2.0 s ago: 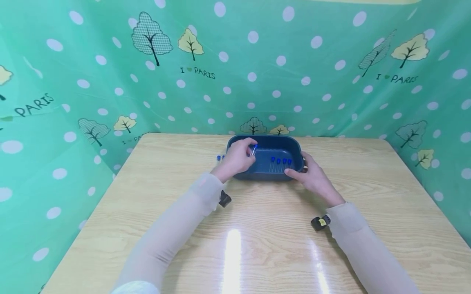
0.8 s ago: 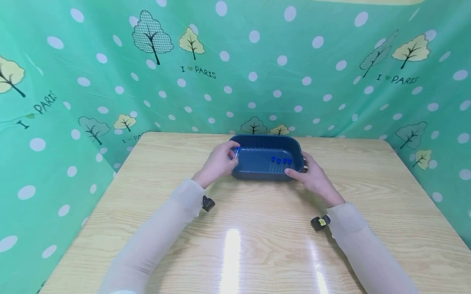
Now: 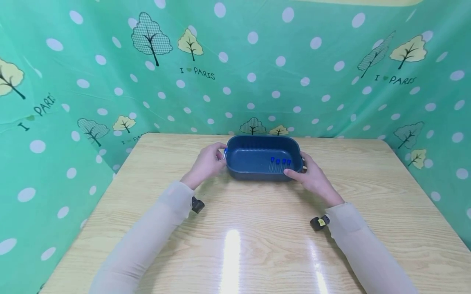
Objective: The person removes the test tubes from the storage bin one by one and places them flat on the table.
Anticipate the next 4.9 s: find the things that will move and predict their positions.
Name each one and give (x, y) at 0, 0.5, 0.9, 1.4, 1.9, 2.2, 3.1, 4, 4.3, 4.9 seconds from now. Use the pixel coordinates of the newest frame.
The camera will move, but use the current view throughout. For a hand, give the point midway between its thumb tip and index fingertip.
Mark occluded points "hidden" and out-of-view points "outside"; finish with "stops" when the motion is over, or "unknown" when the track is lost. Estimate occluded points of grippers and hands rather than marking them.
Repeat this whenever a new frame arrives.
clear test tube with blue cap: (224, 156) (218, 157) (214, 159) (212, 162) stops
left hand: (222, 154) (216, 155) (212, 156) (210, 157) stops

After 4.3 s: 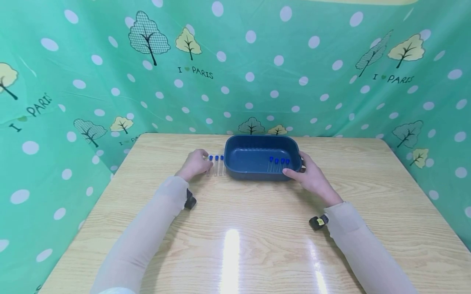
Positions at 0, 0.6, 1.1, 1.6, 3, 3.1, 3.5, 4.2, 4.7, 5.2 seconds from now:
left hand: (205, 160) (206, 160) (210, 161) (217, 160) (246, 155) (248, 155) (254, 157) (261, 158) (265, 157) (267, 158)

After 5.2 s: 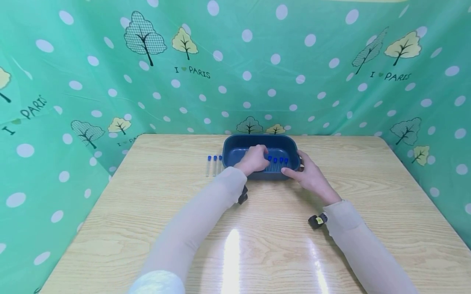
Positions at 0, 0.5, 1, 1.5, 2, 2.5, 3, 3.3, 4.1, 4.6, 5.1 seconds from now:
clear test tube with blue cap: (269, 163) (269, 163) (269, 163) (269, 163) (269, 163) (269, 163) (268, 162) (268, 162) (268, 156) stops

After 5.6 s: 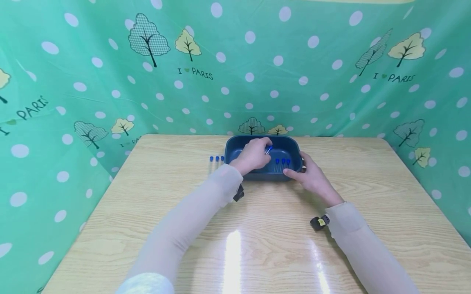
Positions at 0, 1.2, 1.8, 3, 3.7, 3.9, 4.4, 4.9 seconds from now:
clear test tube with blue cap: (266, 153) (261, 154) (256, 156) (245, 160) (233, 162) (229, 162) (223, 162) (217, 163)
left hand: (268, 149) (261, 152) (255, 155) (244, 159) (233, 161) (229, 161) (221, 161) (215, 162)

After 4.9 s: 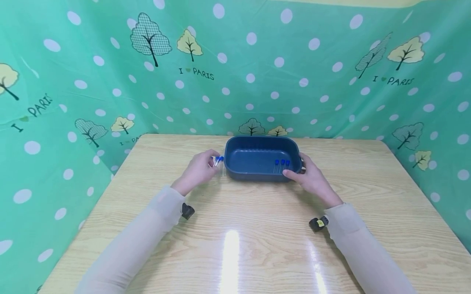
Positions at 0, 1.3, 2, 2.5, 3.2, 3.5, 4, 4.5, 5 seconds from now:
clear test tube with blue cap: (216, 163) (205, 165) stops
left hand: (214, 162) (204, 160) (202, 160) (202, 161) (201, 160) (201, 160) (202, 160) (201, 161) (205, 162)

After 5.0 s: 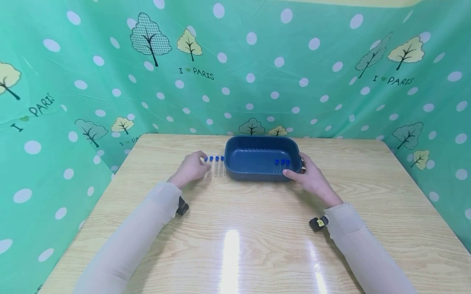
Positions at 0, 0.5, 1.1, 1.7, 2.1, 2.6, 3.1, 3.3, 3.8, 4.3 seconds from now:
left hand: (205, 162) (208, 163) (214, 160) (222, 158) (229, 157) (241, 157) (248, 156) (251, 157) (256, 160) (262, 160)

